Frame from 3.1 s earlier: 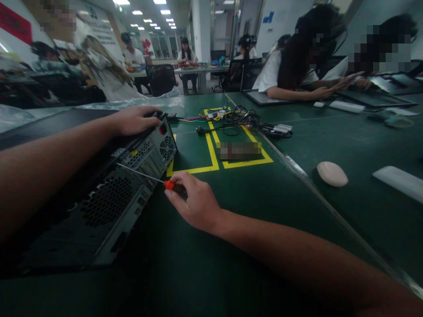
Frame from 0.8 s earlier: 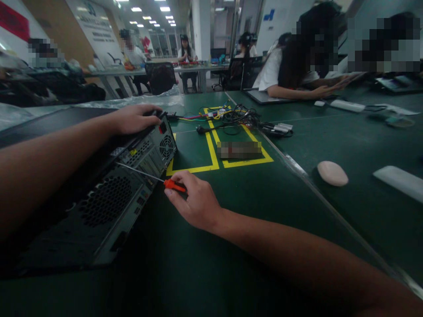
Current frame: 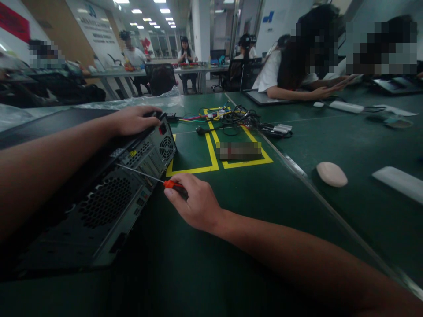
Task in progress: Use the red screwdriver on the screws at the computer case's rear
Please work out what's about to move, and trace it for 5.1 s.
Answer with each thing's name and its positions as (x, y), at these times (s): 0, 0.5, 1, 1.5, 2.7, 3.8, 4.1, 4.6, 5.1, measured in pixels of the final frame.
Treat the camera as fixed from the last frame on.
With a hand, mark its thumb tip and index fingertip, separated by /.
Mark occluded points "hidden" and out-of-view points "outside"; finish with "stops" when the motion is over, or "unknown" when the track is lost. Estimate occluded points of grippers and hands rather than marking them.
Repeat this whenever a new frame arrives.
red and black screwdriver: (169, 184) (172, 184) (179, 174) (173, 166) (174, 172) (170, 171) (168, 170) (168, 169) (165, 170)
left hand: (162, 121)/(161, 112) (164, 122)/(167, 113) (166, 122)/(170, 112) (164, 122)/(167, 113) stops
right hand: (161, 189)/(165, 183) (166, 192)/(169, 184) (174, 179)/(175, 176) (173, 172)/(172, 165) (174, 179)/(172, 168) (169, 174)/(169, 166) (167, 175)/(170, 170) (166, 173)/(171, 170) (158, 174)/(163, 165)

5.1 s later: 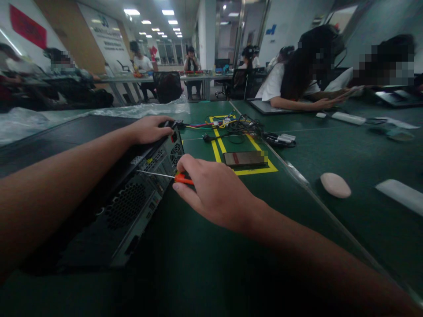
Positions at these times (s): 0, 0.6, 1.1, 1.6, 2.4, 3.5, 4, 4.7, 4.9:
red and black screwdriver: (179, 178) (180, 177) (177, 177) (171, 175) (170, 174) (176, 177) (225, 179) (190, 177) (188, 178)
right hand: (174, 182)/(177, 173) (175, 180)/(176, 176) (173, 180)/(174, 178) (171, 177)/(170, 174) (166, 174)/(176, 180) (176, 182)/(187, 189) (231, 178)/(222, 182) (195, 181)/(192, 181) (193, 182)/(190, 182)

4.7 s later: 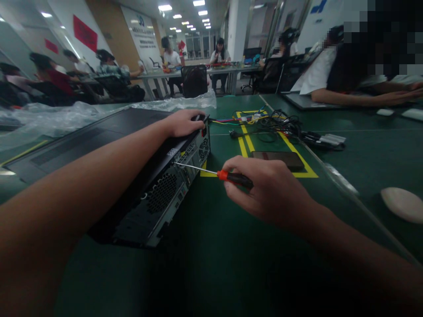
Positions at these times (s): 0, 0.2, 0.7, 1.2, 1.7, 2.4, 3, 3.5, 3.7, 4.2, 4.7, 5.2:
red and black screwdriver: (222, 175) (221, 176) (220, 177) (220, 177) (219, 176) (215, 174) stops
right hand: (228, 180)/(224, 179) (226, 181)/(222, 180) (225, 182)/(222, 181) (225, 182)/(221, 180) (223, 182)/(218, 179) (214, 179)/(218, 179) (222, 178)/(209, 172) (219, 178)/(215, 174) (219, 179)/(214, 174) (220, 177)/(213, 172) (214, 177)/(219, 176) (220, 179)/(211, 171)

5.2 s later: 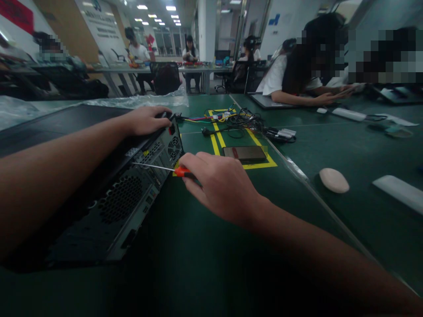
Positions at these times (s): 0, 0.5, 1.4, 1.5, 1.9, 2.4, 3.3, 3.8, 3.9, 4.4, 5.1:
right hand: (187, 174)/(178, 167) (186, 173)/(180, 168) (178, 170)/(185, 170) (179, 173)/(181, 167) (187, 170)/(182, 165) (184, 172)/(182, 167) (181, 170)/(186, 170) (187, 172)/(181, 165) stops

